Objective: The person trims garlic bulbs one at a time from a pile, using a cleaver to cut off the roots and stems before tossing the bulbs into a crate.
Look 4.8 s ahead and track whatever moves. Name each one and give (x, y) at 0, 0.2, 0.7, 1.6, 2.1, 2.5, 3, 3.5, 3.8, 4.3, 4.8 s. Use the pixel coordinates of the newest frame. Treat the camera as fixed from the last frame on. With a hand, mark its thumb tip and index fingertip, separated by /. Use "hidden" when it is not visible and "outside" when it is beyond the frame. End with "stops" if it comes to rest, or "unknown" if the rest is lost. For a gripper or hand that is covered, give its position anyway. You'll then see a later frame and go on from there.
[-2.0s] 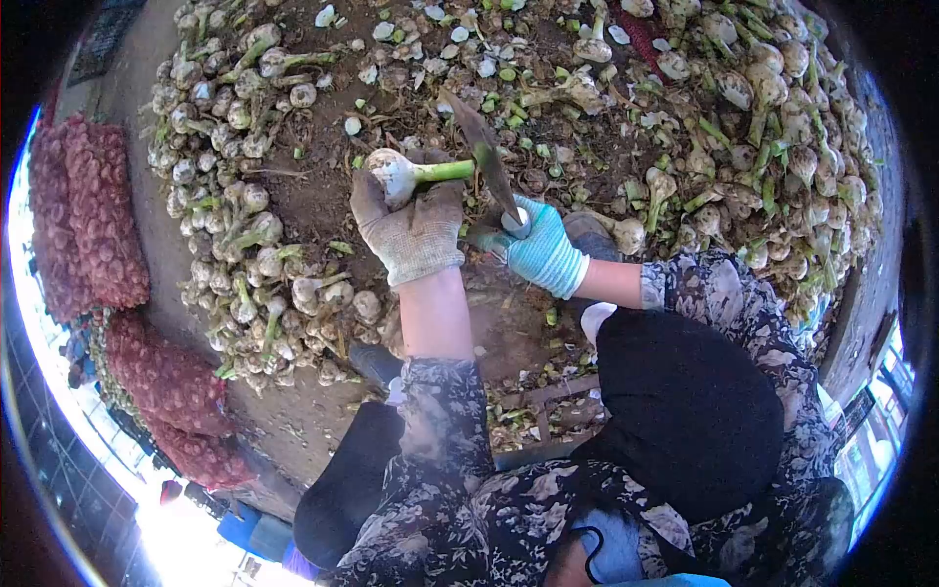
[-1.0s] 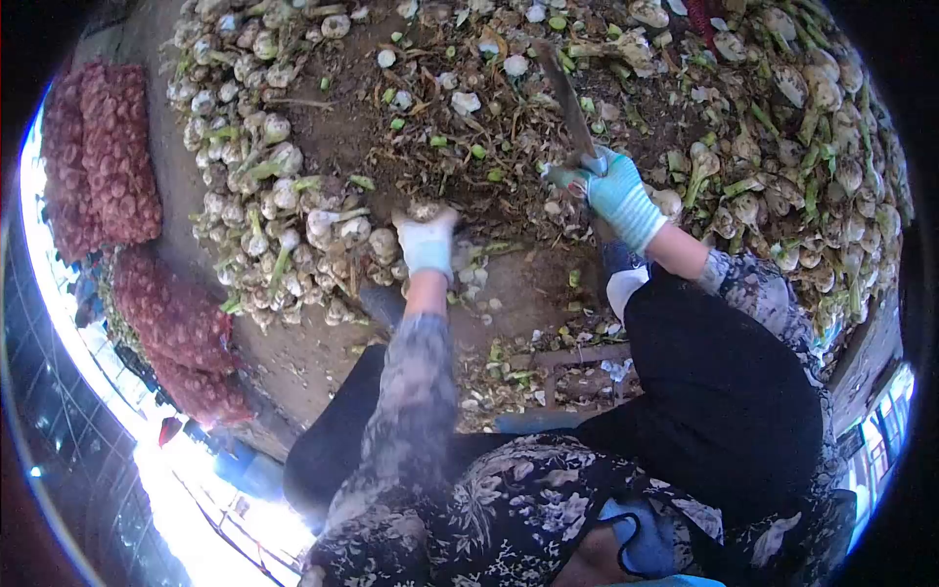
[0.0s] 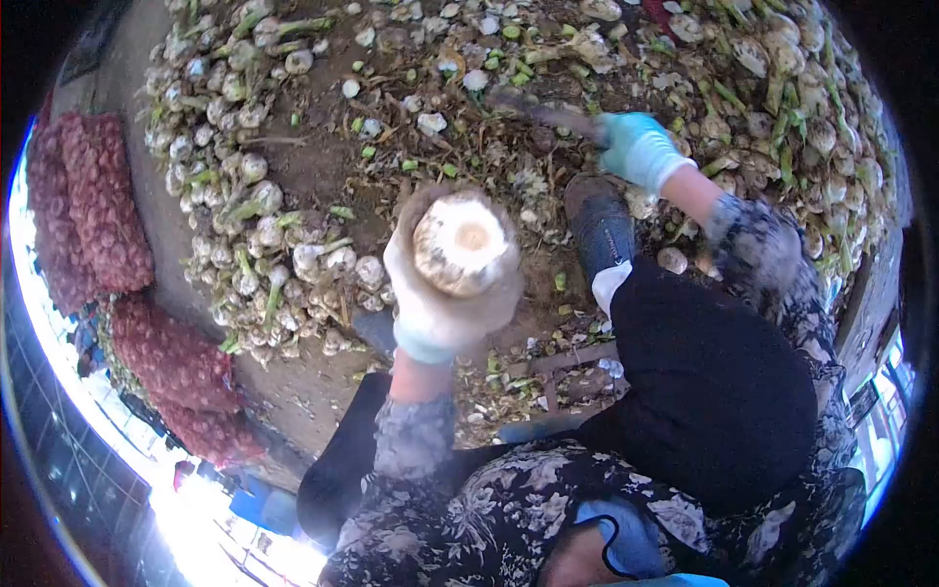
steel cleaver: (550, 114) (574, 116) (473, 130) (524, 134) (458, 236) (475, 252) (503, 112) (508, 153) (505, 133) (535, 118) (567, 150)
garlic bulb with brownish stem: (462, 241) (429, 179) (377, 158) hidden hidden hidden hidden hidden hidden hidden hidden
garlic bulb with dry stem: hidden hidden hidden (448, 235) (459, 197) (463, 212) (412, 127) hidden hidden hidden hidden
round dirty garlic bulb: (370, 271) (370, 271) (370, 271) (370, 271) (370, 271) (370, 271) (370, 271) (370, 271) (366, 273) (435, 160) (432, 154)
left hand: (500, 241)/(445, 182) (443, 180)/(438, 154) (346, 156)/(365, 138) (459, 242)/(442, 232) (452, 222)/(440, 195) (487, 247)/(449, 210) (379, 124)/(403, 110) (512, 147)/(461, 96) (387, 273)/(364, 299) (408, 174)/(427, 193) (442, 143)/(434, 134)
right hand: (592, 156)/(591, 143) (553, 139)/(570, 120) (483, 204)/(488, 195) (532, 200)/(542, 179) (549, 234)/(537, 209) (551, 223)/(543, 207) (506, 218)/(513, 203) (525, 218)/(529, 207) (516, 198)/(524, 190) (531, 175)/(550, 168) (559, 190)/(561, 169)

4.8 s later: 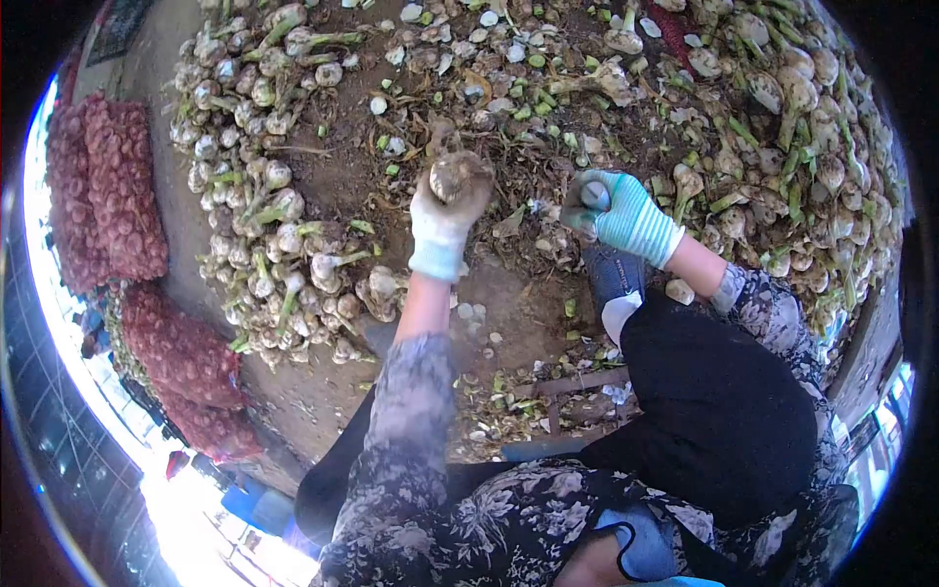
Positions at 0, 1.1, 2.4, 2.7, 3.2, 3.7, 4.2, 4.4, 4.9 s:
steel cleaver: (584, 183) (575, 96) (534, 158) (529, 139) (476, 255) (498, 269) (493, 191) (464, 206) (501, 141)
round dirty garlic bulb: (455, 179) (431, 183) hidden hidden hidden hidden hidden hidden hidden
garlic bulb with thin pale stem: (384, 282) (384, 282) (378, 271) (381, 268) (464, 218) (478, 241) (425, 191) (444, 199) (395, 176)
left hand: (465, 169)/(457, 159) (401, 181)/(442, 155) (400, 272)/(390, 278) (404, 265)/(389, 272) (467, 241)/(454, 210) (447, 239)/(468, 216) (399, 185)/(430, 166) (406, 186)/(446, 168) (364, 179)/(402, 141)
right hand: (574, 222)/(577, 201) (571, 166)/(588, 163) (536, 217)/(556, 208) (538, 213)/(563, 204) (562, 261)/(551, 236) (576, 236)/(563, 219) (533, 237)/(533, 213) (550, 225)/(543, 202) (494, 233)/(512, 223)

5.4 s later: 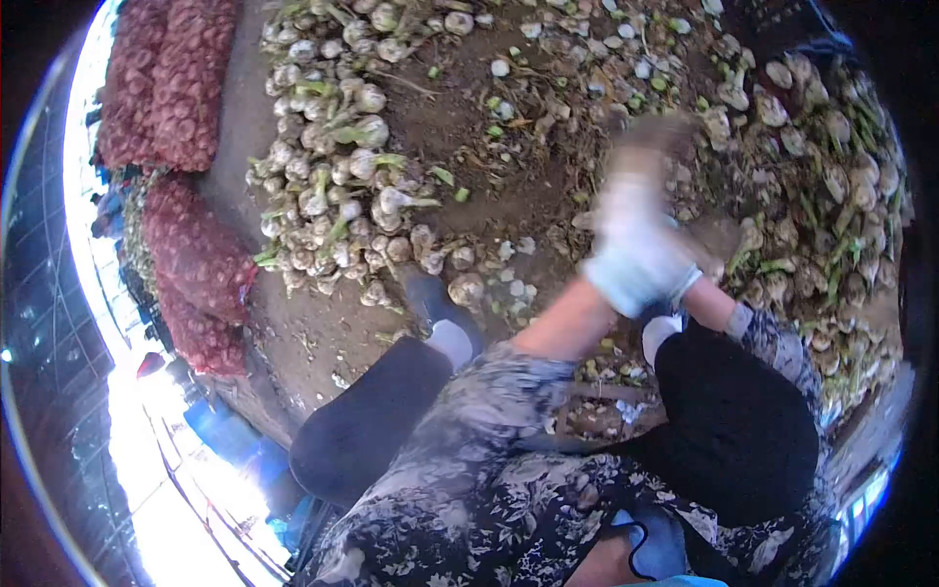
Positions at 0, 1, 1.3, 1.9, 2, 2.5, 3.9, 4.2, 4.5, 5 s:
steel cleaver: (626, 149) (615, 169) (581, 210) (683, 149) (679, 132) (635, 194) (575, 236) (706, 151) (676, 127) (635, 170)
white garlic bulb with stem: (392, 203) (543, 146) (579, 179) (564, 148) (554, 122) (609, 89) hidden hidden hidden hidden
large garlic bulb with green stem: hidden (485, 139) (485, 139) (485, 139) (485, 139) (485, 139) (593, 194) (624, 217) (569, 129) (596, 114)
left hand: (617, 167)/(588, 140) (554, 173)/(548, 138) (584, 189)/(570, 158) (579, 148)/(576, 135) (545, 107)/(568, 114) (617, 96)/(642, 86) (601, 226)/(576, 169) (643, 241)/(615, 171) (550, 125)/(577, 128) (557, 93)/(593, 79)
right hand: (617, 221)/(618, 224) (639, 230)/(652, 214) (651, 240)/(650, 218) (681, 196)/(692, 185) (641, 205)/(650, 205) (620, 229)/(620, 227) (654, 253)/(649, 231) (706, 188)/(716, 182) (656, 199)/(669, 192) (608, 227)/(616, 222)

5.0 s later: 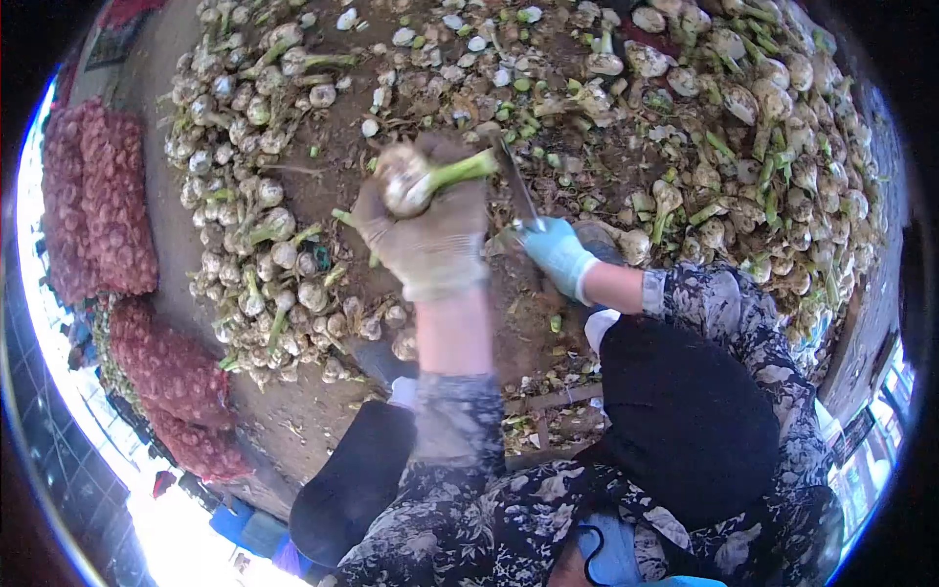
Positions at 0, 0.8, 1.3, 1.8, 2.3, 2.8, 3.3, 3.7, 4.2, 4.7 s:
steel cleaver: (518, 183) (532, 164) (468, 260) (562, 143) (504, 148) (506, 191) (526, 166) (538, 159) (540, 150) (544, 156)
garlic bulb with thick green stem: (285, 254) (306, 283) (461, 220) (499, 297) (396, 167) (401, 185) (365, 51) hidden hidden hidden
small dirty garlic bulb: hidden hidden hidden hidden hidden hidden hidden (362, 337) (397, 285) hidden
left hand: (371, 168)/(404, 135) (323, 273)/(319, 276) (478, 242)/(459, 206) (436, 240)/(487, 224) (369, 159)/(395, 148) (366, 182)/(396, 161) (354, 111)/(403, 56) (392, 332)/(371, 345) (405, 280)/(389, 273) (327, 297)/(331, 296)
right hand: (508, 249)/(516, 241) (534, 229)/(542, 218) (547, 263)/(541, 237) (606, 194)/(610, 184) (484, 230)/(493, 217) (489, 233)/(501, 220) (512, 231)/(520, 224) (528, 215)/(537, 214) (534, 213)/(543, 209) (537, 223)/(546, 214)

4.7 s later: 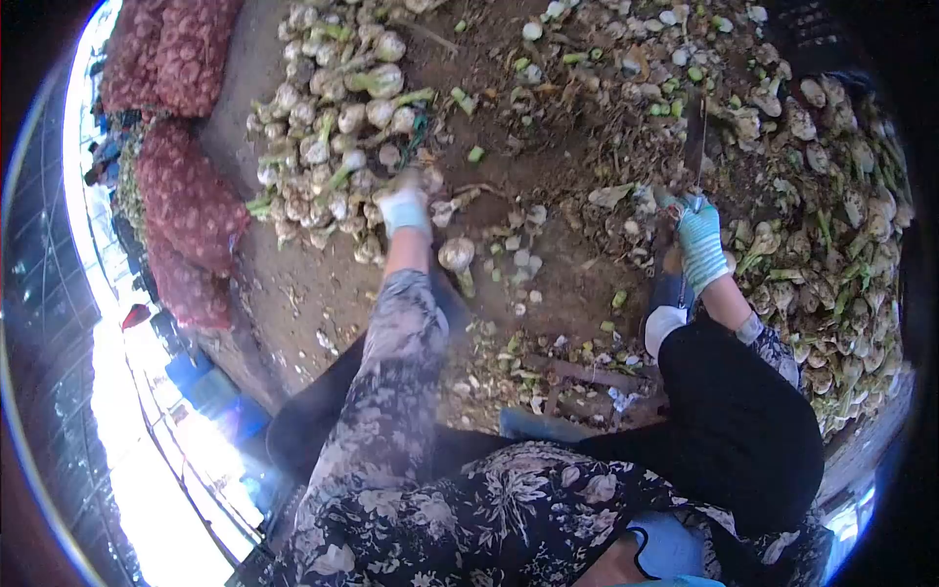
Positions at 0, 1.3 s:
steel cleaver: (694, 144) (771, 166)
small garlic bulb with long stem: (427, 179) (677, 162)
left hand: (414, 168)/(415, 171) (646, 162)/(649, 185)
right hand: (662, 197)/(670, 194) (729, 202)/(741, 214)

